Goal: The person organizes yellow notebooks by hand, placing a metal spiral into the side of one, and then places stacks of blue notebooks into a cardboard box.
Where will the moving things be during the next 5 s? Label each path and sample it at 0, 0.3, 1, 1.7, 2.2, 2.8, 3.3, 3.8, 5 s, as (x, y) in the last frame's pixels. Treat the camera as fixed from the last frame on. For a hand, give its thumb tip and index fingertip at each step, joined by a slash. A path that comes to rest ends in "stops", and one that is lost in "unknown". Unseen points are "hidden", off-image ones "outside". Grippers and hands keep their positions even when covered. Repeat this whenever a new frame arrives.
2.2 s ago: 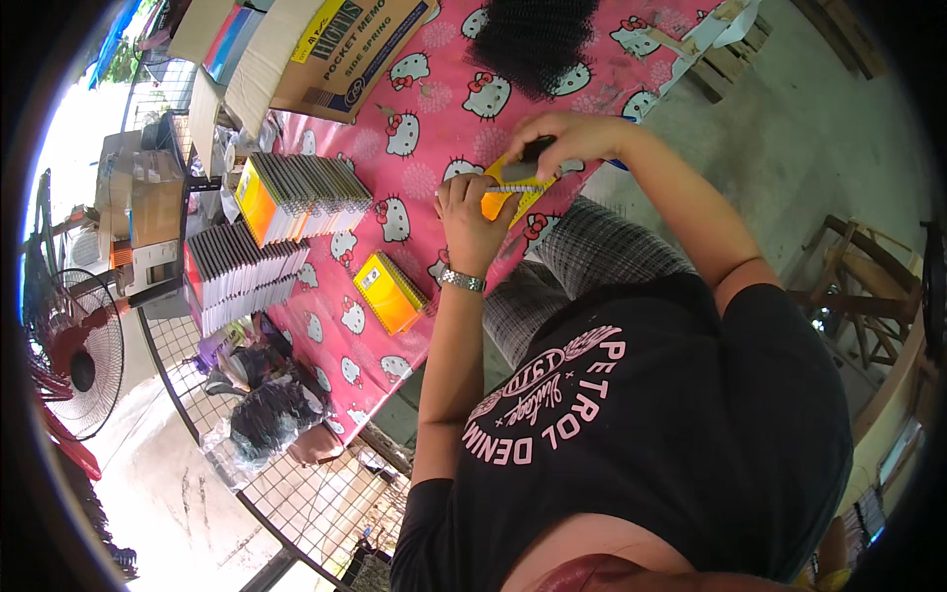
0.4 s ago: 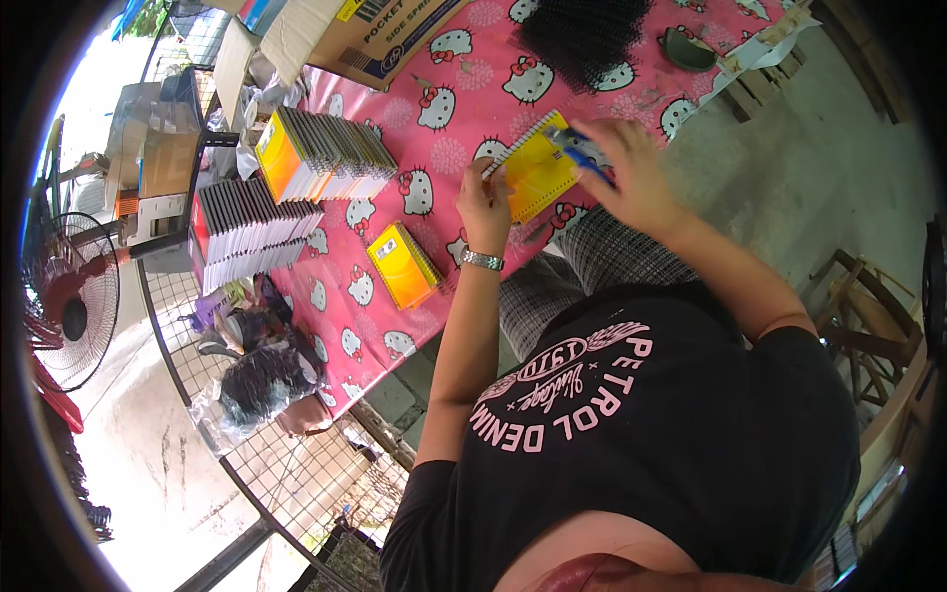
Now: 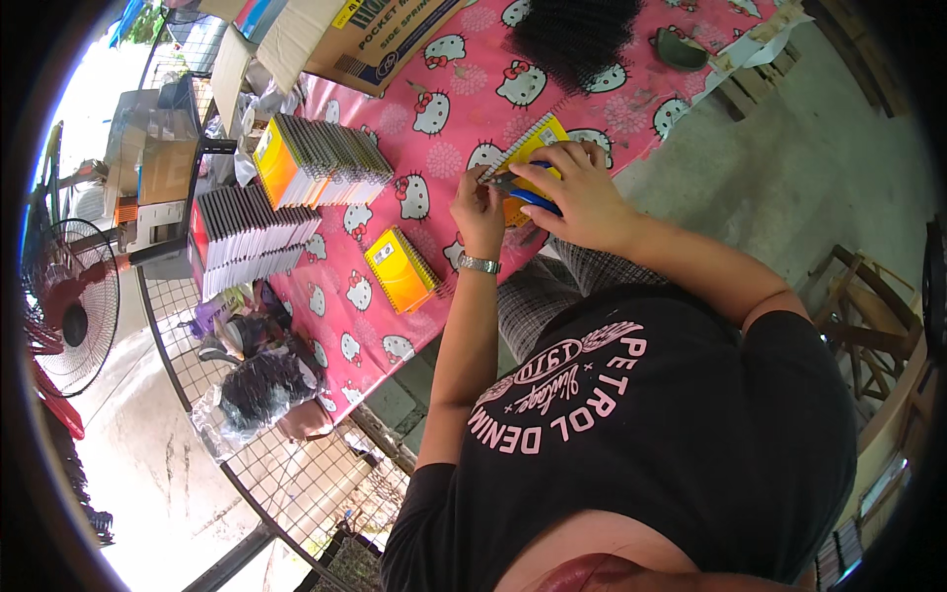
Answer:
blue-handled pliers: (521, 189) (521, 195) (579, 163) (654, 127) stops
dark green rubber pad: (678, 50) (678, 50) (678, 50) (678, 50) (678, 50) (678, 50) (678, 50) (565, 122) (529, 124)
yellow pocket notebook: (530, 160) (526, 157) (402, 266) stops
yellow pocket notebook: (541, 187) (541, 187) (541, 187) (520, 174) (523, 179) (522, 177) (521, 181) (513, 180) (519, 169)
black metal spiral: (516, 145) (513, 144) (422, 273) (418, 257) stops
black metal spiral: hidden hidden hidden hidden (557, 154) (555, 164) (561, 174) (561, 177) (528, 169)
left hand: (494, 181)/(485, 168) (492, 189)/(490, 178) (396, 232)/(382, 216) (514, 185)/(519, 168) (527, 181)/(516, 171) (530, 178)/(518, 168) (538, 180)/(528, 166) (531, 189)/(510, 173) (503, 180)/(481, 164)
right hand: (536, 211)/(518, 167) (531, 213)/(518, 178) (544, 77)/(545, 53) (536, 52)/(528, 43) (562, 159)/(548, 151) (569, 161)/(551, 153) (559, 134)/(559, 110) (584, 127)/(549, 103) (532, 153)/(515, 132)

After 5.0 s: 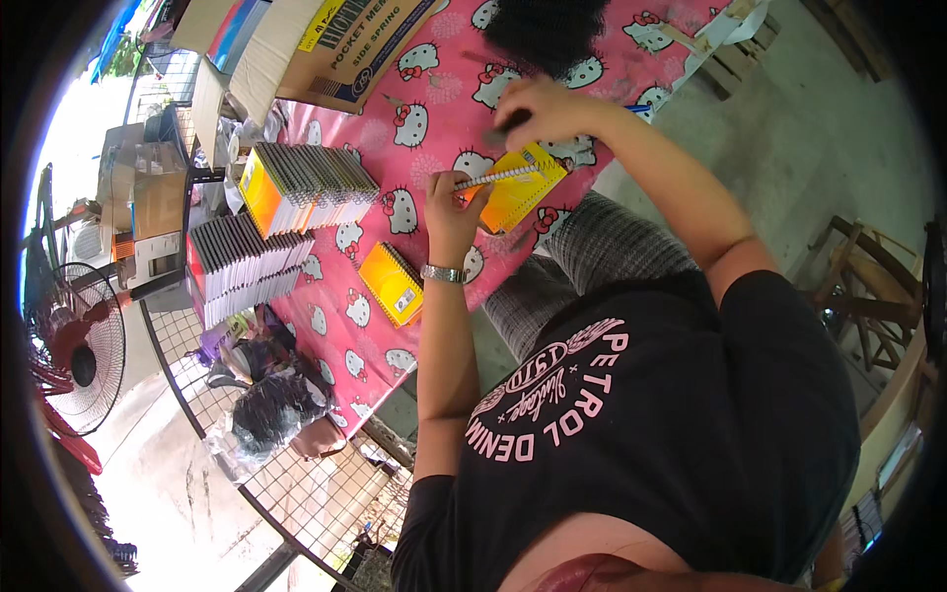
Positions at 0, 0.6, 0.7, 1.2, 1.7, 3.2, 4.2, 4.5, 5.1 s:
blue-handled pliers: (633, 110) (593, 134) (594, 131) (489, 209) (579, 126) (618, 106) stops
dark green rubber pad: (505, 129) (650, 42) (650, 42) (650, 42) (650, 42) (650, 42) (556, 94) (537, 162) (524, 159)
yellow pocket notebook: (500, 175) (503, 173) (505, 173) (504, 163) (383, 258) (390, 282) stops
yellow pocket notebook: (525, 191) (525, 191) (525, 191) (525, 191) (525, 191) (506, 177) (501, 187) stops
black metal spiral: (511, 172) (486, 155) (483, 157) (485, 156) (358, 270) hidden hidden hidden hidden
black metal spiral: hidden hidden hidden hidden hidden (548, 164) (552, 178) (584, 168) (559, 179)
left hand: (487, 186)/(463, 172) (462, 190)/(456, 184) (462, 192)/(456, 185) (465, 205)/(459, 190) (386, 288)/(379, 287) (508, 182)/(498, 170) (516, 192)/(498, 176) (521, 193)/(499, 180) (523, 191)/(495, 174)
right hand: (512, 156)/(494, 136) (595, 139)/(596, 104) (586, 145)/(584, 110) (496, 226)/(479, 193) (572, 142)/(566, 115) (543, 167)/(528, 158) (575, 98)/(578, 87) (554, 170)/(556, 157) (541, 169)/(529, 159)

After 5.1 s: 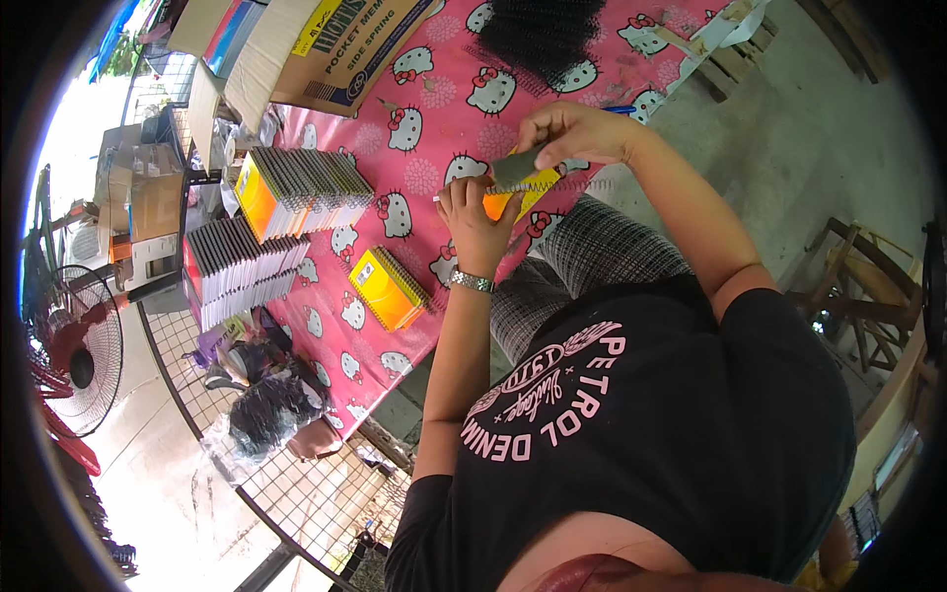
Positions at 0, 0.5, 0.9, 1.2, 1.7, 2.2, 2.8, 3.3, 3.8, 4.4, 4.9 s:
blue-handled pliers: (614, 111) (614, 111) (614, 111) (614, 111) (550, 153) (468, 234) (617, 126) stops
dark green rubber pad: (516, 166) (491, 165) (488, 163) (650, 49) (642, 52) stops
yellow pocket notebook: (488, 191) (493, 189) (492, 186) (500, 180) (502, 185) (497, 180) (379, 289) (392, 266) stops
yellow pocket notebook: (528, 192) (528, 192) (528, 192) (528, 192) (528, 192) (528, 192) (528, 192) (508, 181) (517, 180) (495, 174) (512, 178)
black metal spiral: (550, 186) (509, 185) (500, 184) (478, 164) (479, 169) (470, 172) (401, 283) (396, 271) stops
black metal spiral: hidden hidden hidden hidden hidden hidden hidden hidden hidden (566, 153) (544, 168)
left hand: (517, 196)/(489, 179) (482, 198)/(457, 186) (475, 197)/(457, 190) (461, 186)/(452, 181) (455, 197)/(454, 190) (455, 209)/(451, 197) (368, 269)/(351, 247) (526, 213)/(522, 194) (524, 207)/(518, 175) (488, 175)/(480, 161) (512, 185)/(507, 170)
right hand: (534, 175)/(522, 165) (499, 174)/(489, 168) (496, 168)/(486, 156) (622, 60)/(632, 44) (558, 185)/(550, 135) (491, 239)/(478, 212) (502, 80)/(501, 59) (510, 67)/(512, 62) (506, 64)/(504, 57) (565, 144)/(549, 137) (548, 161)/(531, 151)

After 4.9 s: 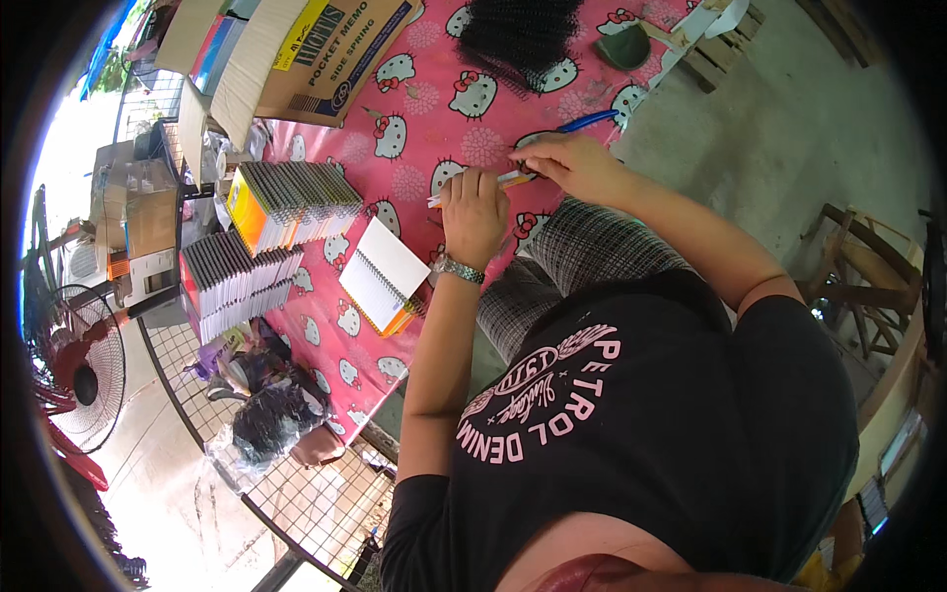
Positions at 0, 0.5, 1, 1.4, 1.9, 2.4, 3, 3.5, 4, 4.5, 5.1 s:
dark green rubber pad: (623, 47) (623, 47) (623, 47) (612, 48) (519, 167) (507, 169) (503, 172) (489, 164) (487, 167) (479, 179) (469, 187)
black metal spiral: (527, 170) (529, 175) (525, 173) (533, 187) (543, 191) (554, 177) (545, 192) (543, 180) (537, 182) (524, 190) (508, 200)
left hand: (497, 189)/(491, 174) (504, 186)/(494, 179) (517, 186)/(507, 170) (520, 189)/(505, 177) (512, 197)/(488, 187) (507, 195)/(484, 186) (493, 199)/(477, 187) (478, 196)/(463, 182) (482, 194)/(465, 184) (489, 200)/(463, 191) (493, 205)/(453, 189)
right hand: (531, 164)/(514, 155) (539, 171)/(518, 167) (520, 181)/(513, 150) (595, 59)/(598, 34) (528, 186)/(506, 178) (514, 169)/(501, 169) (510, 175)/(499, 176) (502, 178)/(483, 174) (495, 177)/(482, 174) (490, 184)/(481, 180) (481, 193)/(473, 190)

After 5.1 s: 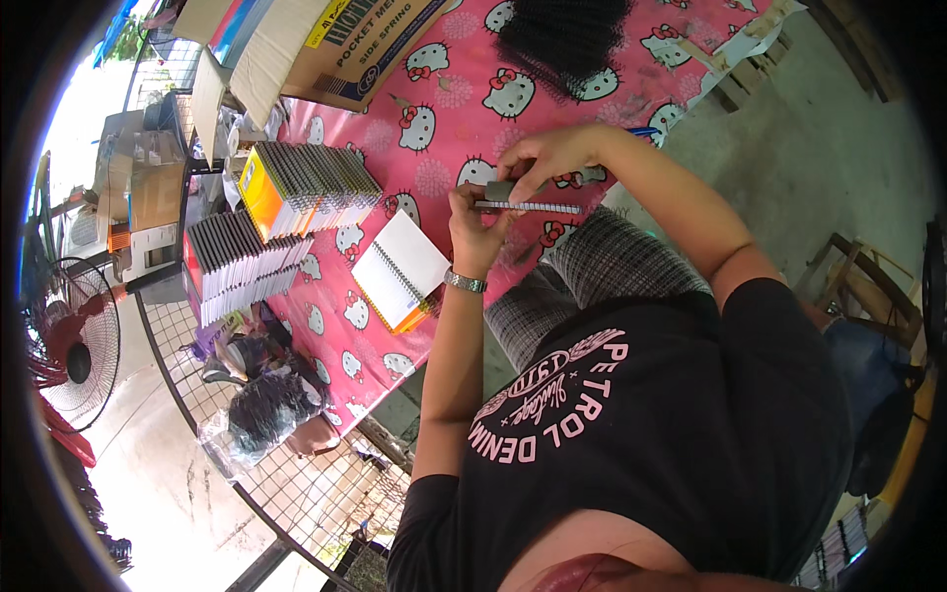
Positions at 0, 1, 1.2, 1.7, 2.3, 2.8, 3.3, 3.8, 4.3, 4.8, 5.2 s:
blue-handled pliers: (639, 133) (603, 153) (585, 168) (522, 239) (520, 234) (515, 228) (559, 162) stops
dark green rubber pad: (503, 191) (648, 53) stops
yellow pocket notebook: (400, 268) (400, 268) (400, 268) (400, 268) (400, 268) (400, 268) (400, 268) (401, 267) (396, 288) hidden hidden
yellow pocket notebook: (524, 207) (520, 178) (516, 176) (510, 170) (504, 165) (507, 168) (334, 292) (314, 316) (377, 288) (400, 299) (191, 283)
small stack of yellow notebooks: (404, 297) (404, 297) (404, 297) (404, 297) (404, 297) (404, 297) (404, 297) (404, 297) (404, 297) (411, 302) (190, 276)
black metal spiral: (539, 207) (523, 159) (514, 156) (498, 167) (491, 162) (496, 166) (315, 313) (298, 334) (365, 304) hidden hidden
left hand: (519, 209)/(480, 189) (495, 198)/(486, 197) (493, 201)/(480, 197) (488, 200)/(479, 199) (485, 210)/(475, 200) (487, 213)/(479, 197) (341, 330)/(330, 319) (328, 361)/(318, 348) (376, 321)/(372, 318) (392, 316)/(393, 294) (195, 303)/(183, 278)
right hand: (513, 197)/(502, 193) (608, 163)/(611, 123) (582, 183)/(587, 138) (535, 255)/(523, 204) (532, 248)/(521, 202) (523, 241)/(517, 208) (472, 217)/(471, 191) (404, 227)/(416, 203) (395, 257)/(404, 252) (396, 302)/(402, 268) (206, 296)/(154, 215)

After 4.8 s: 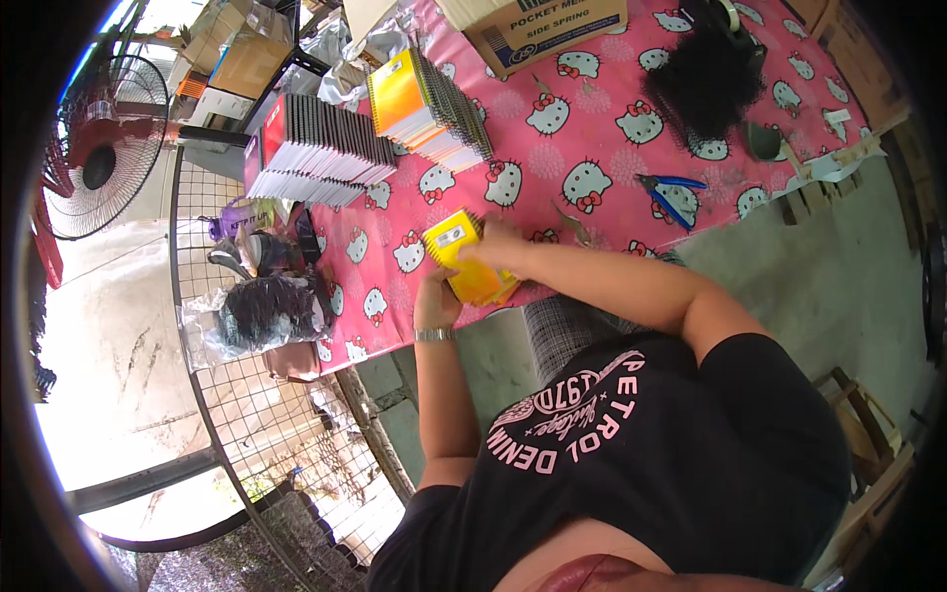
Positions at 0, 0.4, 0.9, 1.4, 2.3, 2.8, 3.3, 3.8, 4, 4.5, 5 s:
yellow pocket notebook: (463, 255) (298, 119) (384, 81) (353, 66) hidden hidden hidden hidden hidden hidden hidden
small stack of yellow notebooks: (473, 262) (307, 110) (375, 67) (355, 60) (341, 63) (386, 83) (381, 85) (382, 67) stops
left hand: (449, 267)/(455, 249) (291, 140)/(289, 113) (362, 83)/(348, 54) (329, 72)/(337, 52) (287, 49)/(240, 33) (357, 80)/(369, 79) (354, 76)/(370, 73) (306, 98)/(298, 89) (338, 38)/(323, 32) (484, 31)/outside (485, 20)/(476, 2)
right hand: (462, 255)/(478, 228) (307, 140)/(308, 32) (356, 78)/(380, 20) (334, 79)/(375, 20) (352, 74)/(383, 31) (366, 50)/(407, 59) (362, 41)/(367, 74) outside outside outside (547, 31)/(553, 40)

